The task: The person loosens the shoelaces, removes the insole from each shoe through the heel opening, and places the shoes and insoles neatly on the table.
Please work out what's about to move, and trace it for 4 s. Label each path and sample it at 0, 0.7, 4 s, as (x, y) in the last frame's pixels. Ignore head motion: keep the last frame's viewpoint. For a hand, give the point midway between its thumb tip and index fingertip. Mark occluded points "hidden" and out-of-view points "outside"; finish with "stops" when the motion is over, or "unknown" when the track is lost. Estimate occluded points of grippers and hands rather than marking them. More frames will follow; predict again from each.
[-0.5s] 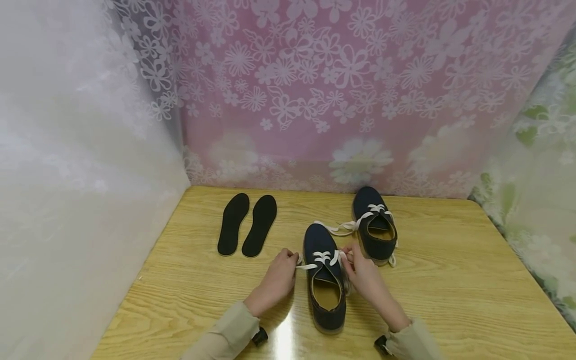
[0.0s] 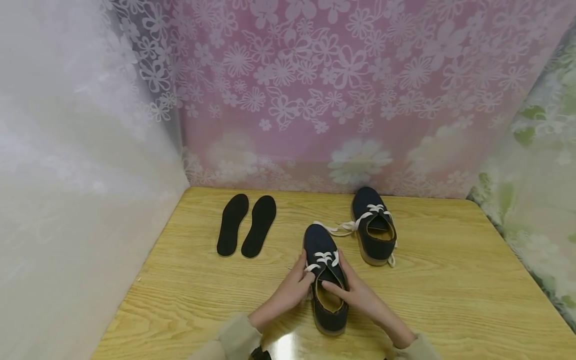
navy shoe with white laces: (326, 279) (325, 274) (410, 226)
left hand: (315, 259) (321, 259) (420, 247)
right hand: (338, 262) (340, 257) (426, 215)

